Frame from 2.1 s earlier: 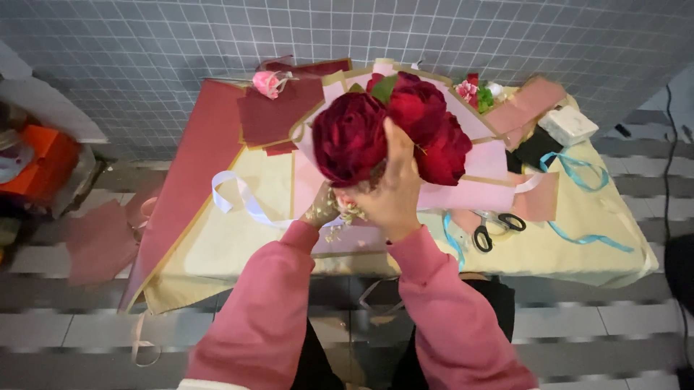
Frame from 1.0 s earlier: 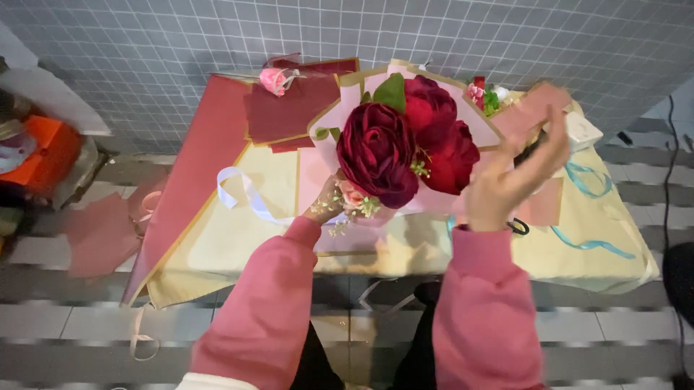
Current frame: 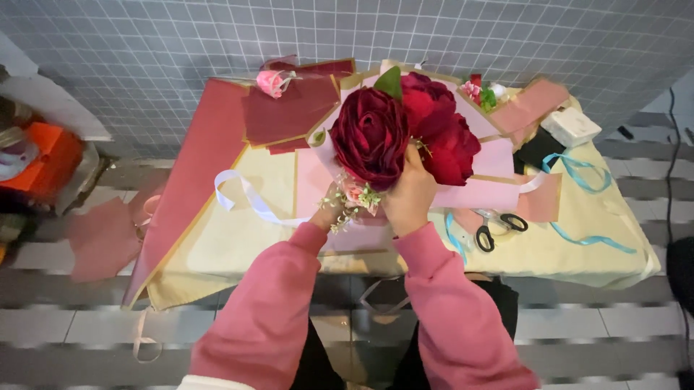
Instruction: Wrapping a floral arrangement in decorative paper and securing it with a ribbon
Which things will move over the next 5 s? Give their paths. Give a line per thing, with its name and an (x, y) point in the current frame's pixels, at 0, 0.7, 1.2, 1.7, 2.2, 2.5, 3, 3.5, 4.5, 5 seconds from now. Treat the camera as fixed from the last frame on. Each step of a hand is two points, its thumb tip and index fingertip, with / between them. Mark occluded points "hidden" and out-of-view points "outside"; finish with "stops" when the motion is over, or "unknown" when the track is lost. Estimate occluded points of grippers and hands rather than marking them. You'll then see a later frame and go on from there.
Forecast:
left hand: (362, 195)/(360, 165) (365, 191)/(364, 166) (352, 203)/(352, 157) (383, 200)/(378, 139) (374, 160)/(387, 121) (353, 144)/(371, 110) (306, 156)/(273, 118) (361, 204)/(363, 176) (368, 199)/(363, 175) (368, 195)/(364, 175)
right hand: (381, 163)/(384, 155) (378, 173)/(377, 171) (394, 175)/(400, 160) (381, 194)/(385, 164) (358, 205)/(381, 175) (358, 220)/(363, 184) (396, 184)/(405, 162) (413, 163)/(429, 138) (417, 181)/(422, 182) (371, 177)/(389, 167)

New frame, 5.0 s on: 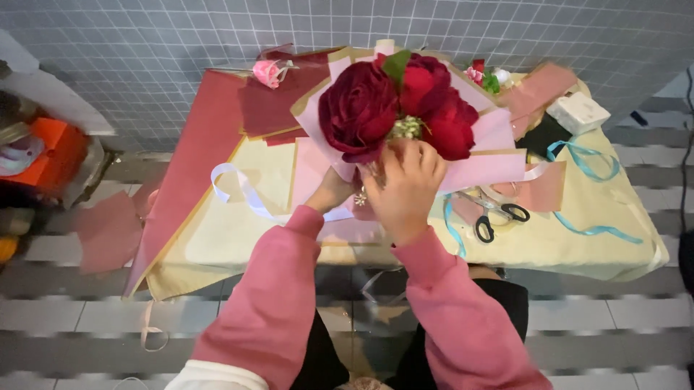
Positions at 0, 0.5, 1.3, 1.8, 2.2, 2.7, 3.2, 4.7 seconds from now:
red flower bouquet in pink wrapping: (397, 128) (405, 123) (401, 127) (369, 126) (363, 164) (358, 162) (357, 163) (350, 174)
white satin ribbon: (264, 211) (264, 211) (264, 211) (336, 213) (280, 219) (280, 219) (280, 219) (319, 217)
left hand: (366, 186)/(362, 166) (372, 188)/(367, 169) (373, 188)/(370, 170) (361, 179)/(355, 164) (353, 191)/(325, 172) (329, 173)/(320, 175) (325, 178)/(313, 165) (313, 220)/(307, 216)
right hand: (364, 165)/(382, 154) (370, 157)/(383, 165) (373, 148)/(375, 123) (490, 162)/(492, 160) (378, 214)/(389, 211) (373, 189)/(384, 187) (361, 197)/(383, 184) (412, 206)/(407, 199)

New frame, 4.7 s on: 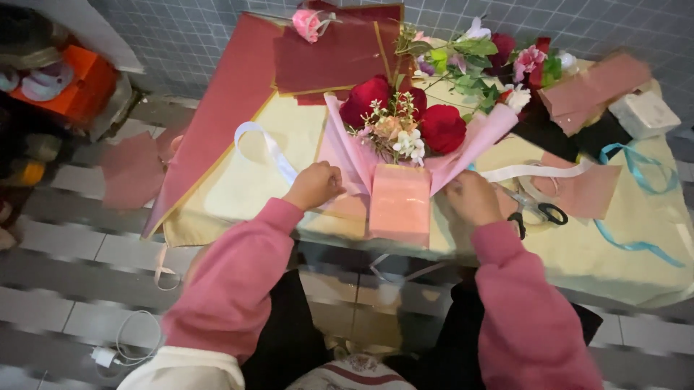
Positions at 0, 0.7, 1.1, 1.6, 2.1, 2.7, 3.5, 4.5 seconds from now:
white satin ribbon: (349, 188) (345, 181) (350, 179) (360, 177) (395, 177) (361, 159) (453, 113) (446, 86)
left hand: (341, 191)/(335, 185) (322, 171)/(313, 171) (309, 164)/(301, 172) (362, 166)/(362, 170) (389, 159)/(393, 175) (367, 133)/(369, 152) (419, 133)/(435, 97) (409, 104)/(422, 108)
right hand: (449, 191)/(444, 183) (460, 206)/(468, 202) (492, 203)/(494, 211) (467, 190)/(461, 194) (416, 185)/(414, 185) (451, 158)/(439, 161) (463, 146)/(453, 136) (478, 114)/(468, 112)

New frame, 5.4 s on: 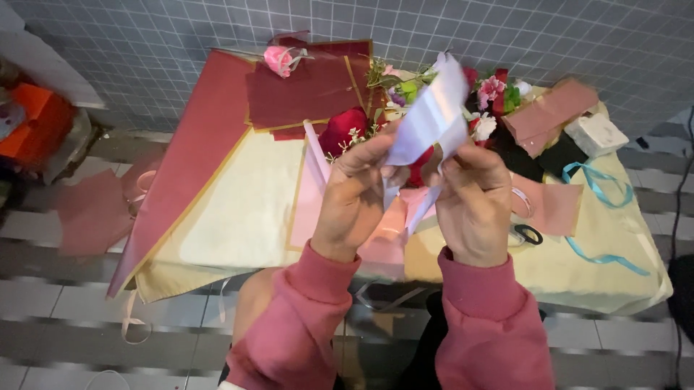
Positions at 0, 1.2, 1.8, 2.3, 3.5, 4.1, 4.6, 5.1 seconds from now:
red flower bouquet in pink wrapping: (380, 173) (380, 173) (380, 173) (380, 173) (380, 173) (380, 173) (383, 192) (396, 208)
white satin ribbon: (428, 125) (449, 136) (413, 149) (431, 149) (388, 208) (391, 205) (390, 216) (395, 215)
left hand: (381, 171)/(389, 138) (423, 176)/(432, 146) (407, 171)/(401, 172) (405, 171)/(391, 122) (382, 204)/(404, 189) (371, 188)/(388, 178) (379, 197)/(395, 186) (372, 200)/(391, 187)
right hand: (451, 173)/(470, 146) (435, 165)/(438, 146) (412, 180)/(457, 129) (399, 178)/(398, 175) (397, 210)/(408, 180) (360, 296)/(350, 277) (361, 288)/(341, 269) (431, 233)/(424, 225)

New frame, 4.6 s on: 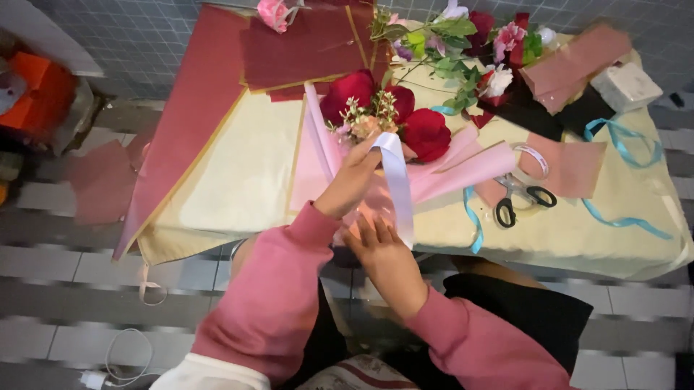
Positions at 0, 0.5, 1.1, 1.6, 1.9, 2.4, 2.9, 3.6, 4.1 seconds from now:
red flower bouquet in pink wrapping: (385, 141) (395, 152) stops
white satin ribbon: (395, 171) (400, 170) (388, 169) (386, 121) (425, 130) (386, 176) (378, 194) (379, 183) (371, 213)
left hand: (383, 150)/(401, 139) (376, 155)/(396, 140) (387, 140)/(403, 138) (347, 126)/(353, 123) (342, 124)/(348, 125) (366, 134)/(386, 147) (371, 185)/(371, 184) (331, 161)/(338, 170) (301, 176)/(285, 177)
right hand: (365, 246)/(344, 227) (437, 187)/(431, 179) (404, 167)/(400, 156) (428, 148)/(428, 117) (423, 153)/(445, 109) (383, 182)/(376, 178) (409, 176)/(401, 187) (412, 200)/(399, 193) (439, 245)/(437, 240)

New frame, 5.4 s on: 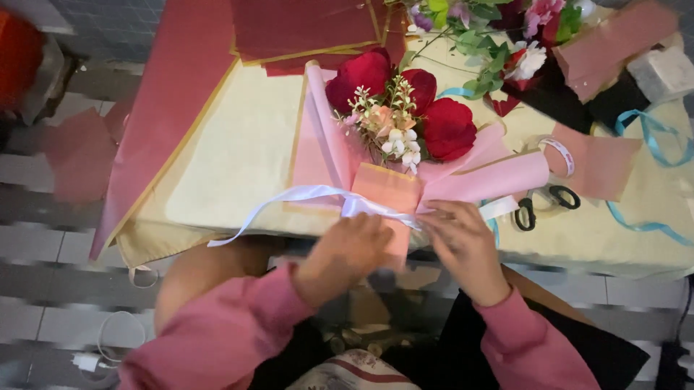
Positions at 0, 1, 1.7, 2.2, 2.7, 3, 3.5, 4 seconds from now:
red flower bouquet in pink wrapping: (396, 149) (398, 163) stops
white satin ribbon: (363, 204) (361, 225) (395, 229) (395, 232) (395, 226) (389, 222) (379, 224) (379, 224)
left hand: (392, 252)/(383, 230) (423, 286)/(419, 271) (354, 236)/(345, 225) (342, 235)/(333, 235) (334, 224)/(328, 223) (334, 215)/(342, 198) (384, 263)/(362, 249) (388, 259)/(371, 246)
right hand: (434, 237)/(420, 217) (377, 233)/(370, 218) (443, 248)/(442, 239) (460, 232)/(455, 233) (472, 225)/(469, 228) (486, 220)/(476, 194) (393, 252)/(392, 248) (405, 252)/(400, 245)

